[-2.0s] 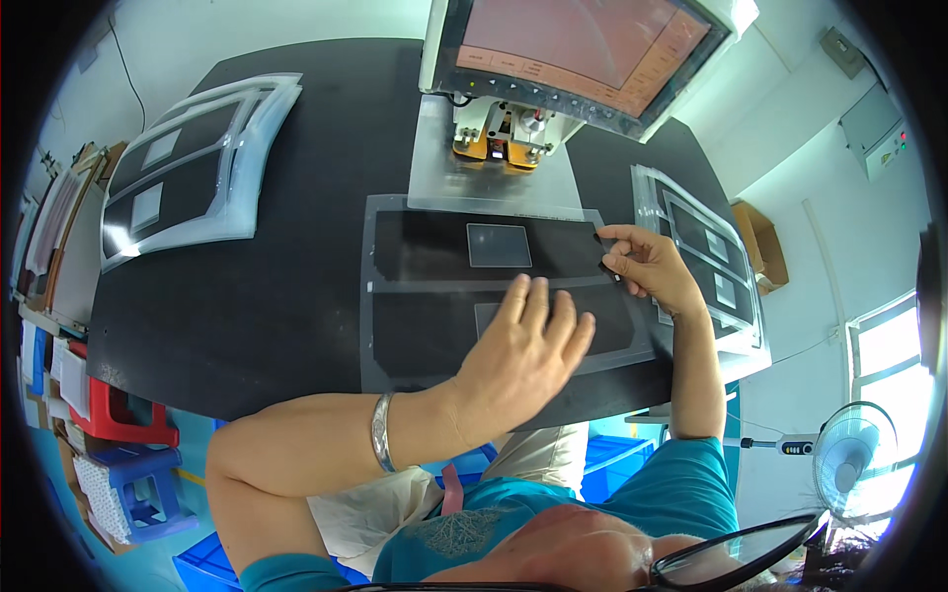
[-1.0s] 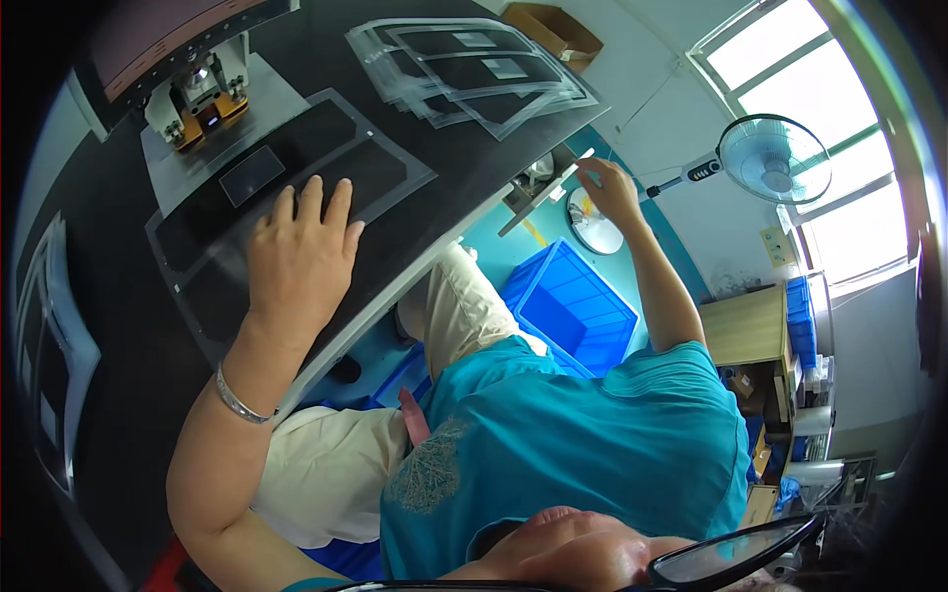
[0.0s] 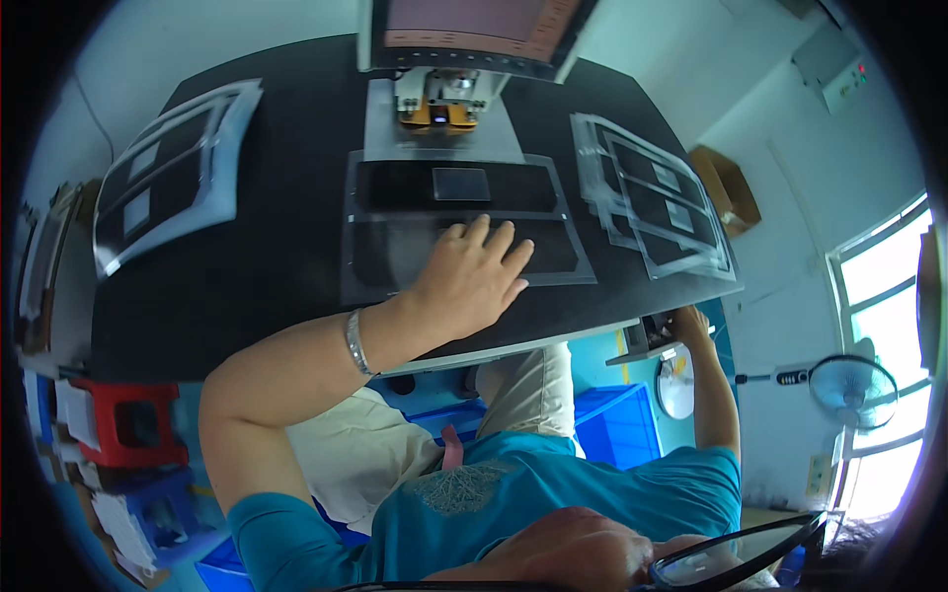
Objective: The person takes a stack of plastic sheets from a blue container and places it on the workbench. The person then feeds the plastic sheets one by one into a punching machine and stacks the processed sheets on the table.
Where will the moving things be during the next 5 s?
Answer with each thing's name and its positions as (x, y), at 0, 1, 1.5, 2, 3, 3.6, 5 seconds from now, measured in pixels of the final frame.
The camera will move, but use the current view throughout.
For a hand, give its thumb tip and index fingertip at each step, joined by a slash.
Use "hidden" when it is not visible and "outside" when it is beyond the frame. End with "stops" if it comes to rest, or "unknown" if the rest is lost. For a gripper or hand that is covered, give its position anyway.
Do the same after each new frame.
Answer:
thin metal tool: hidden (673, 247) (456, 127) (442, 121) stops
right hand: (664, 325)/(665, 316) (677, 257)/(659, 248) (468, 135)/(474, 135) (453, 130)/(460, 134) stops

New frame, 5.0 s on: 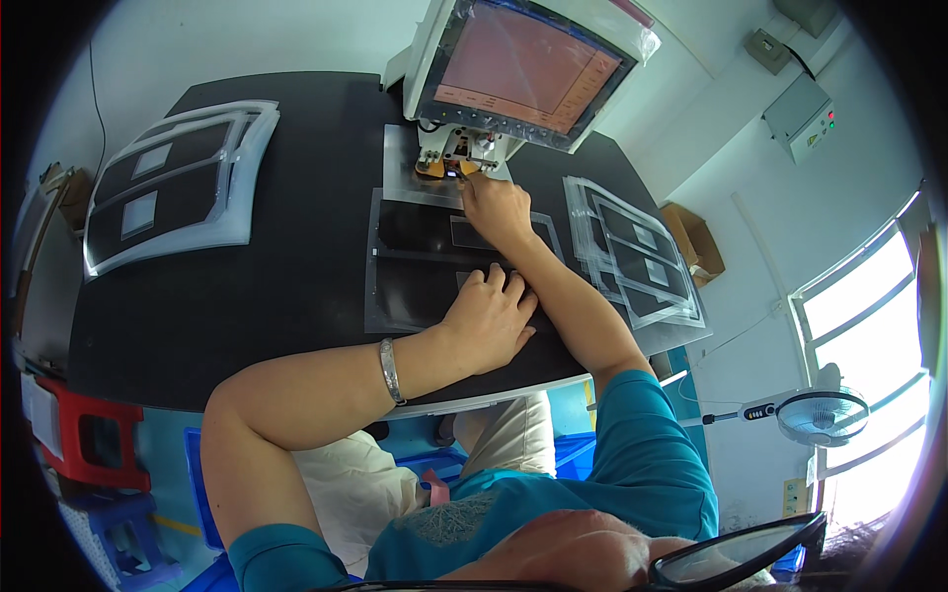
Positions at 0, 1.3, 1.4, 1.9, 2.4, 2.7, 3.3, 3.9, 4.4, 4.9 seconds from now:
black-printed clear plastic sheet: (467, 262) (467, 262) (467, 262) (467, 262) (487, 266) (483, 259) (519, 219) (519, 227) (510, 229) (510, 211)
thin metal tool: (461, 178) (704, 369) (695, 380) (650, 356) hidden hidden hidden hidden hidden hidden
left hand: (523, 331)/(522, 294) (512, 318)/(522, 284) (513, 314)/(523, 281) (516, 311)/(525, 280) (531, 314)/(539, 279) (536, 324)/(541, 278) (494, 267)/(485, 232) (496, 279)/(490, 245) (481, 247)/(471, 221) (228, 164)/(199, 154)
right hand: (467, 184)/(476, 192) (707, 379)/(707, 373) (698, 388)/(698, 382) (650, 368)/(647, 363) (640, 295)/(619, 284) (560, 245)/(550, 231) (583, 220)/(577, 208) (580, 225)/(575, 212) (581, 225)/(576, 213) (583, 216)/(581, 201)

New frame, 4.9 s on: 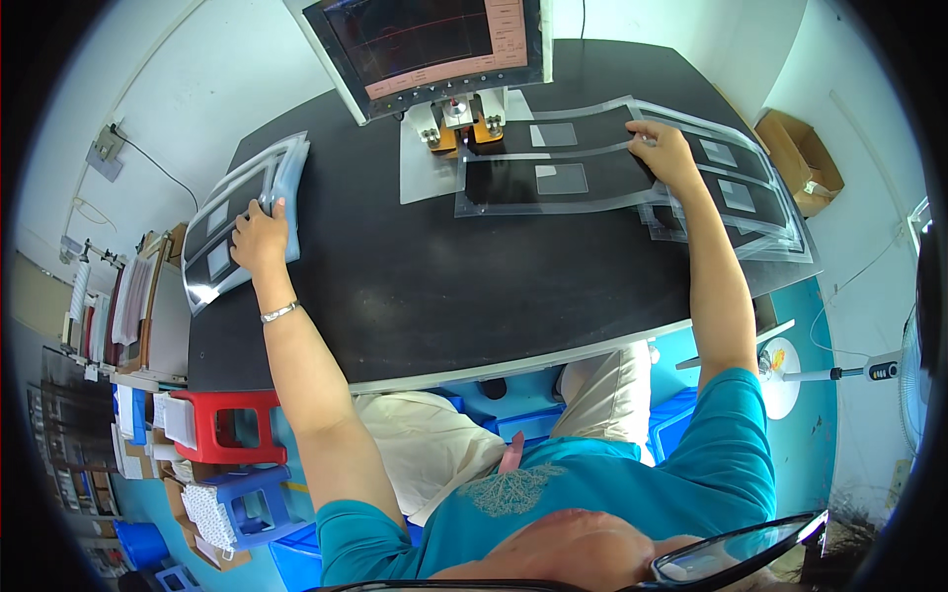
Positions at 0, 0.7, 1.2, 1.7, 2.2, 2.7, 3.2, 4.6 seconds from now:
black-printed clear plastic sheet: (557, 155) (558, 152) (559, 129) (560, 128) (561, 127) (629, 135) stops
black-printed clear plastic sheet: (216, 235) (228, 232) (293, 197) (322, 195) (331, 200) (386, 209) (394, 203) (388, 192)
left hand: (274, 201)/(249, 201) (267, 208)/(260, 192) (357, 195)/(363, 160) (395, 205)/(404, 172) (403, 216)/(425, 187) (468, 225)/(480, 197) (483, 220)/(491, 188) (460, 207)/(468, 181)
right hand: (632, 143)/(629, 126) (630, 141)/(630, 121) (629, 130)/(634, 108) (629, 131)/(635, 110) (634, 132)/(641, 104) (679, 136)/(689, 114) (642, 138)/(644, 117) (621, 147)/(619, 130)

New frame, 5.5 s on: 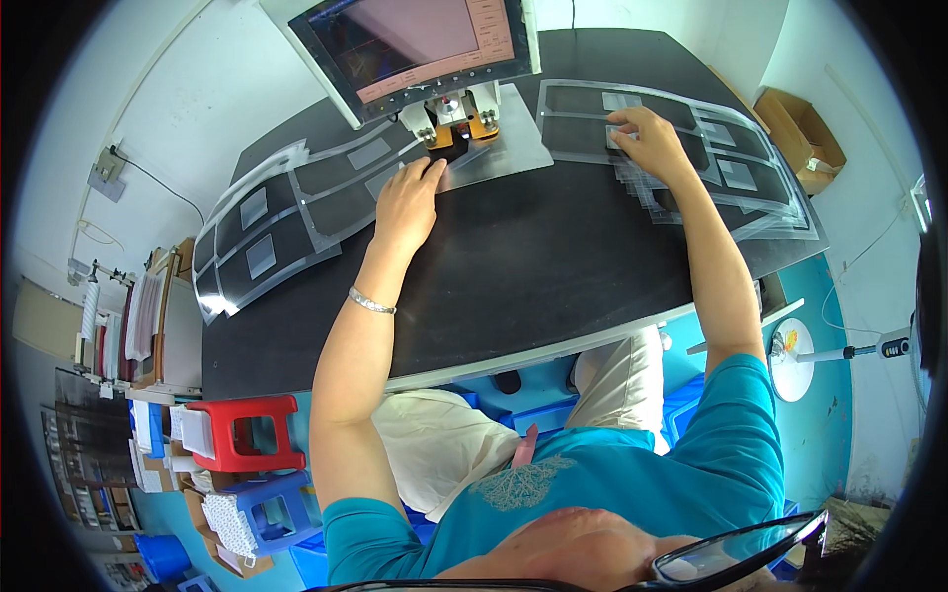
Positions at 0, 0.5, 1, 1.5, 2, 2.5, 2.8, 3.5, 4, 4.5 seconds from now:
black-printed clear plastic sheet: (376, 170) (377, 169) (405, 181) (554, 172) (555, 163) (556, 156) (556, 143) (556, 143) (556, 140) (553, 117)
black-printed clear plastic sheet: (256, 231) (256, 231) (256, 231) (256, 231) (262, 242) (294, 213) (331, 207) (337, 207) stops
left hand: (421, 191)/(441, 160) (416, 191)/(438, 156) (438, 213)/(465, 184) (395, 192)/(386, 164) (288, 304)/(313, 252) (356, 196)/(348, 188) (407, 198)/(398, 187) (403, 210)/(409, 184) stops
right hand: (615, 134)/(612, 119) (610, 130)/(605, 114) (559, 156)/(554, 155) (625, 142)/(616, 130) (632, 139)/(625, 126) (630, 135)/(625, 123) (635, 124)/(629, 108) (635, 127)/(627, 111) (631, 129)/(627, 107) (626, 117)/(630, 91)

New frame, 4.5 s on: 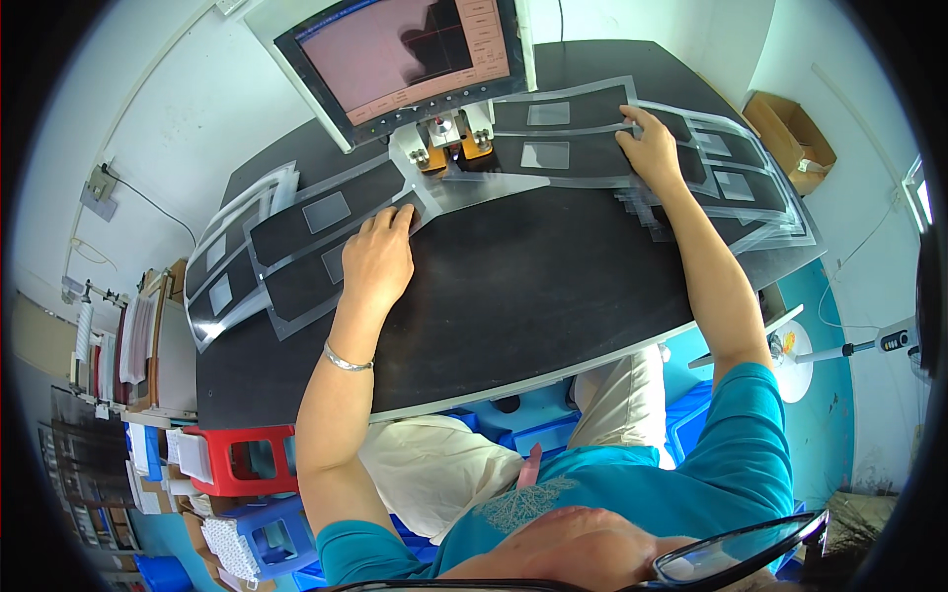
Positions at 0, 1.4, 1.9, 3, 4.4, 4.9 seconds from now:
black-printed clear plastic sheet: (547, 135) (614, 141) (639, 143) (639, 143) (681, 138) (681, 138)
black-printed clear plastic sheet: (333, 235) (395, 234) (393, 234) (387, 208) (367, 190) (500, 196)
left hand: (400, 234)/(406, 209) (468, 257)/(480, 224) (475, 259)/(476, 225) (415, 245)/(433, 213) (401, 223)/(420, 186) (480, 244)/(480, 240)
right hand: (621, 132)/(624, 105) (583, 150)/(587, 120) (618, 166)/(620, 140) (617, 165)/(619, 140) (569, 169)/(561, 156) (587, 161)/(580, 146)

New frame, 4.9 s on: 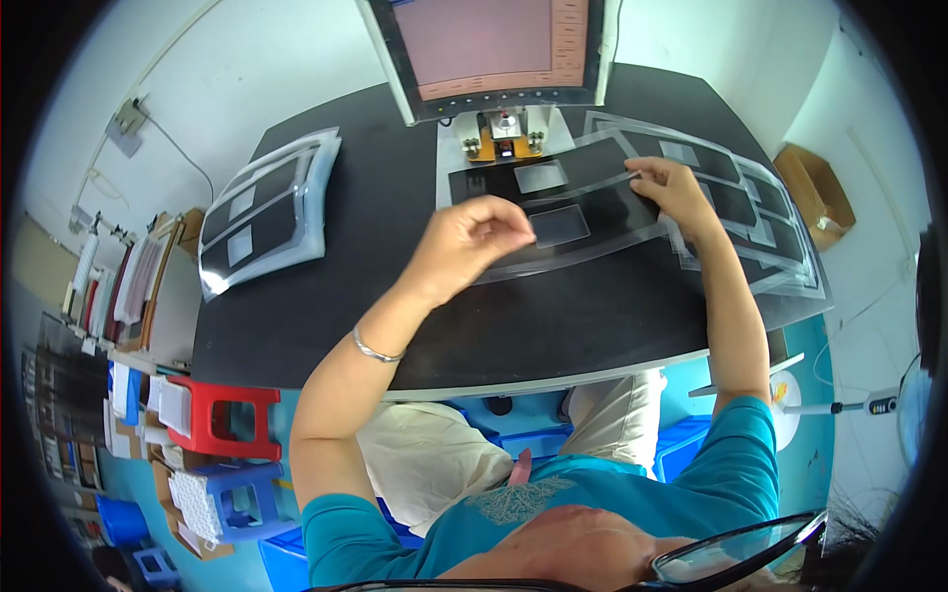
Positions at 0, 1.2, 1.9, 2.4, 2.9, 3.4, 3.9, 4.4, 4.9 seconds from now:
black-printed clear plastic sheet: (551, 200) (592, 176) (594, 172) (595, 170) (597, 150) (597, 145) (600, 166) (597, 187) (604, 202)
black-printed clear plastic sheet: (240, 222) (240, 222) (246, 222) (249, 224) (294, 201) (358, 190) (357, 196) stops
left hand: (528, 242)/(528, 238) (415, 159)/(425, 168) (315, 209)/(279, 188) (301, 208)/(287, 191) (344, 172)/(340, 147) (442, 204)/(448, 184) (442, 206)/(447, 184) unknown
right hand: (635, 183)/(629, 167) (673, 171)/(668, 154) (673, 169)/(670, 151) (672, 167)/(671, 150) (670, 160)/(674, 141) (667, 153)/(672, 137) (674, 168)/(671, 146) (677, 179)/(667, 160) (684, 187)/(671, 170)

